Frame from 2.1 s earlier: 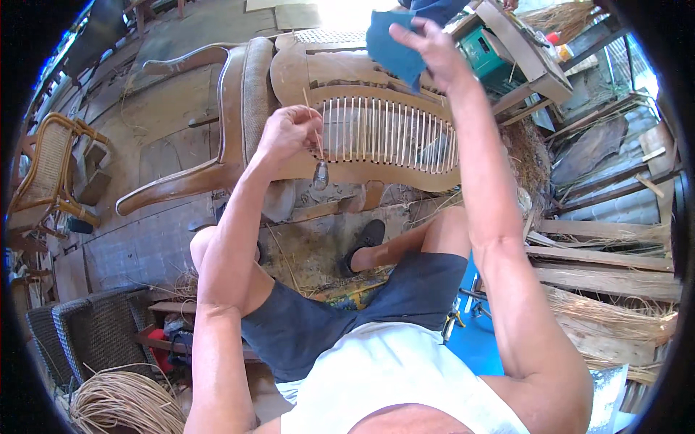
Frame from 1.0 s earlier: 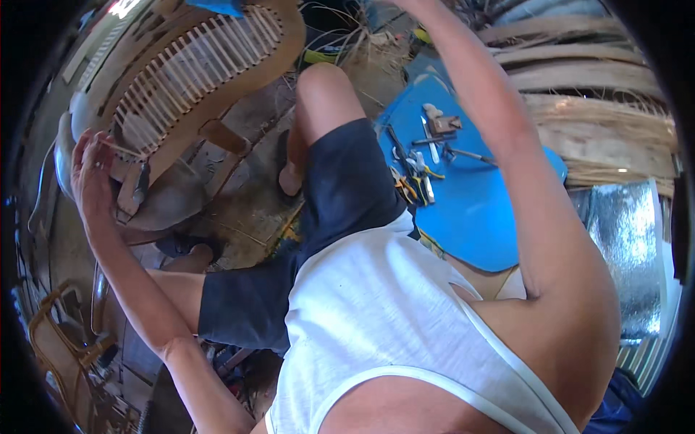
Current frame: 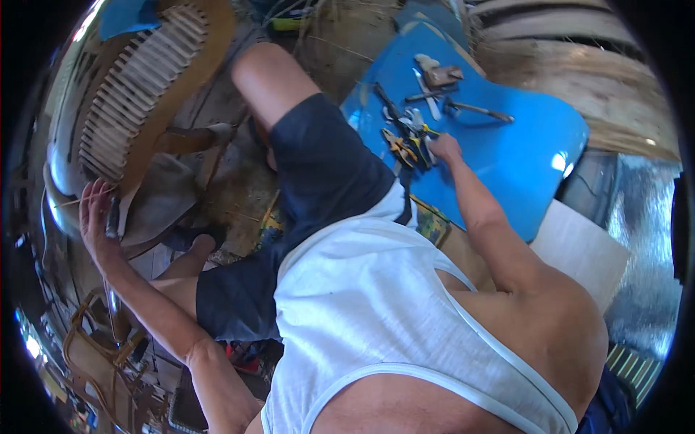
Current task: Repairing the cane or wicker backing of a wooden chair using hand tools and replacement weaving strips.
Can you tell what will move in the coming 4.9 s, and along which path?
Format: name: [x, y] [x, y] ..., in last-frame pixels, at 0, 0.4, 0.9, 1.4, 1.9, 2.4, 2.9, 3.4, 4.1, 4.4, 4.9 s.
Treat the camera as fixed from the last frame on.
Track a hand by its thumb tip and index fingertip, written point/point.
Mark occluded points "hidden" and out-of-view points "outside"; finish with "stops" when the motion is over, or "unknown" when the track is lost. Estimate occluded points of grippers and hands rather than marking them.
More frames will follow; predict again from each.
knife with pale handle: [424, 139] [435, 137] [473, 66] [101, 141] [77, 158] [75, 154] [90, 160] [89, 169] [102, 162] hidden [105, 154]
short cane strip end: [80, 201] [93, 181] [88, 175] [87, 166] [91, 164] [88, 159] [84, 158] [85, 145] [90, 130] [91, 143] [89, 135]
left hand: [96, 189]/[95, 176] [97, 192]/[94, 180] [94, 178]/[98, 169] [92, 168]/[97, 159] [92, 164]/[96, 156] [92, 161]/[95, 159] [89, 164]/[96, 157] [100, 161]/[106, 152] stops
right hand: [433, 141]/[443, 144] [439, 146]/[436, 141] [476, 62]/[474, 67] [112, 112]/[113, 100] [78, 135]/[84, 136] [83, 118]/[89, 116] [90, 145]/[95, 141] [91, 154]/[87, 150] [104, 145]/[97, 143] unknown

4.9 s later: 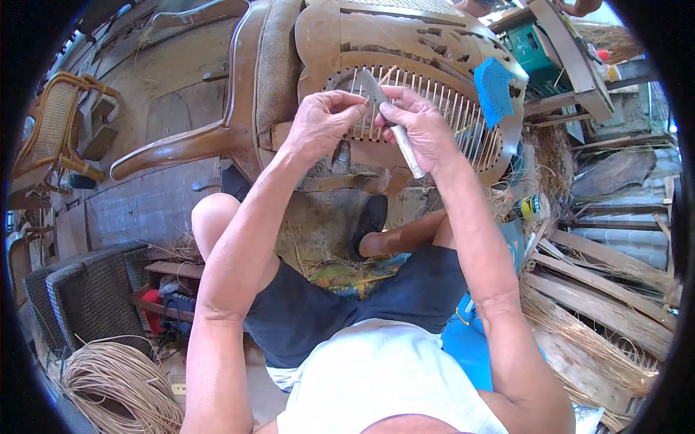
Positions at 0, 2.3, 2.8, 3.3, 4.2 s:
knife with pale handle: [392, 123] [424, 332] stops
awl with dark handle: [341, 156] [341, 156] [341, 156] [351, 156] [422, 178]
short cane strip end: [383, 79] [346, 85] [350, 88] [340, 82] [292, 129]
left hand: [366, 109]/[366, 105] [349, 124]/[347, 112] [343, 118]/[346, 108] [352, 112]/[354, 112] [307, 129]/[316, 127]
right hand: [383, 107]/[373, 93] [489, 292]/[495, 291] [360, 194]/[369, 159] [347, 161]/[343, 140] [398, 164]/[396, 167]

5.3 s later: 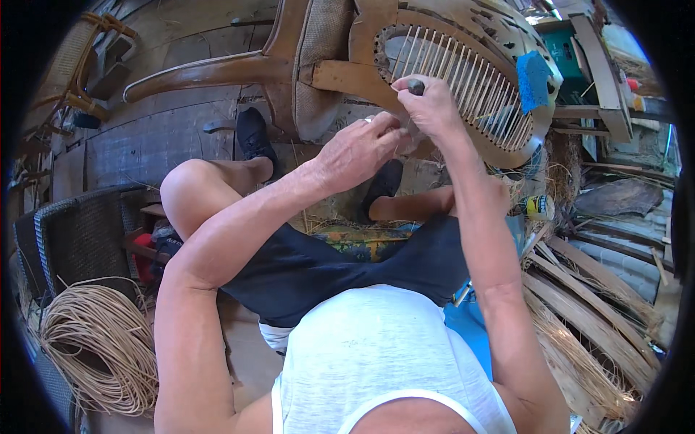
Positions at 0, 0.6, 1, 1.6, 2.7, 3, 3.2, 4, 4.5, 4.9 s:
awl with dark handle: [415, 87] hidden hidden hidden [421, 93] [434, 88] [410, 94] [405, 96] stops
left hand: [390, 152]/[405, 134] [376, 145]/[375, 126] [381, 77]/[376, 65] [406, 52]/[401, 55] [409, 46]/[404, 48] [408, 45]/[404, 46] [408, 45]/[405, 47] [368, 9]/[368, 10] outside [229, 27]/[253, 38]
right hand: [401, 92]/[398, 88] [402, 68]/[399, 59] [393, 35]/[400, 30] outside [409, 97]/[422, 83] [419, 90]/[431, 79] [404, 95]/[410, 86] [414, 61]/[435, 48] [466, 316]/[462, 318] [480, 248]/[478, 246]

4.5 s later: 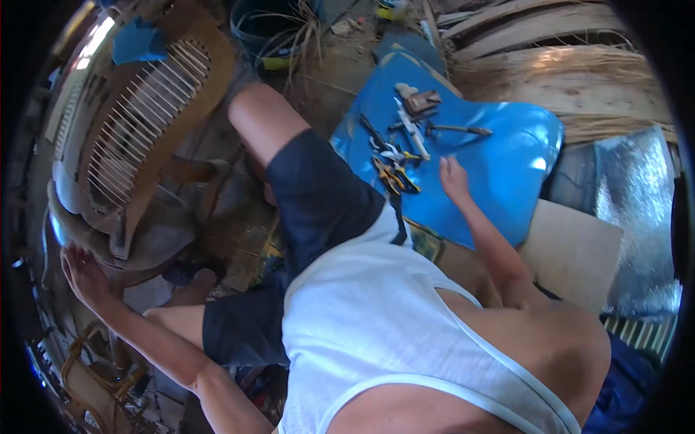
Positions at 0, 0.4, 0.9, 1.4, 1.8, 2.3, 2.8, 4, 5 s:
bundle of cane strips: [299, 27] [299, 27] [299, 27] [299, 27] [308, 29] outside [276, 35] [282, 25] [261, 27]
left hand: [66, 253]/[69, 244] [84, 323]/[90, 310] [159, 309]/[165, 300] [179, 289]/[185, 280] [186, 273]/[194, 267] [212, 196]/[223, 194] [286, 51]/[308, 57] [312, 67]/[306, 65] [296, 63]/[296, 59]
right hand: [441, 159]/[443, 162] [364, 107]/[364, 108] [286, 75]/[306, 74] [347, 23]/[350, 30] [286, 45]/[289, 48] outside [327, 100]/[321, 88] outside outside

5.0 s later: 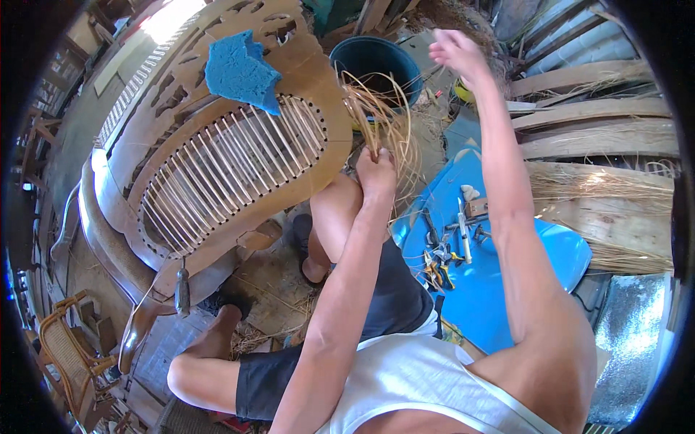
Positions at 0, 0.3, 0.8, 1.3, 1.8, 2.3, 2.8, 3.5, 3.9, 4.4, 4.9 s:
bundle of cane strips: [380, 119] [394, 133] [452, 54] [406, 16] [367, 63] [391, 87] [405, 87] [383, 75] [363, 73] [393, 75] [379, 97]
left hand: [386, 150]/[386, 144] [404, 160]/[400, 148] [424, 160]/[368, 130] [421, 197]/[400, 168] [415, 180]/[398, 163] [424, 188]/[411, 170] [445, 216]/[444, 198] [441, 216]/[441, 203] [438, 209]/[433, 199] [416, 151]/[400, 143] [383, 127]/[378, 126]
right hand: [437, 31]/[433, 33] [347, 108]/[362, 113] outside unknown

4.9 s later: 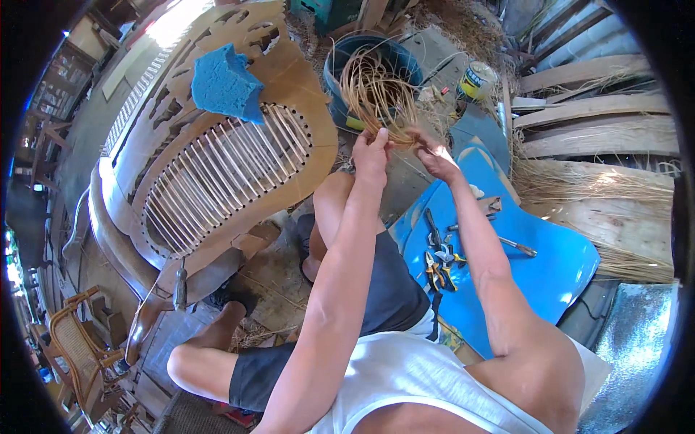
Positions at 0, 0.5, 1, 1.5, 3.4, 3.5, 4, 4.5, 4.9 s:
bundle of cane strips: [378, 98] [372, 94] [392, 86] [404, 110] [410, 117] [411, 117] [407, 118] [387, 66] [333, 77]
long single cane strip: hidden hidden hidden hidden hidden [407, 73] [410, 72] [344, 35] [228, 72]
left hand: [382, 128]/[377, 127] [390, 140]/[380, 131] [407, 175]/[371, 156] [372, 163]/[364, 152] [400, 106]/[393, 95] [401, 106]/[391, 92] [410, 111]/[404, 99] [329, 19]/[326, 18] [56, 107]/[60, 86]
right hand: [415, 151]/[408, 135] [372, 127]/[386, 113] [394, 112]/[389, 105] [409, 151]/[405, 143] [406, 154]/[401, 144] [406, 154]/[401, 144] [404, 151]/[399, 141] [386, 92]/[390, 71] [351, 104]/[347, 92]

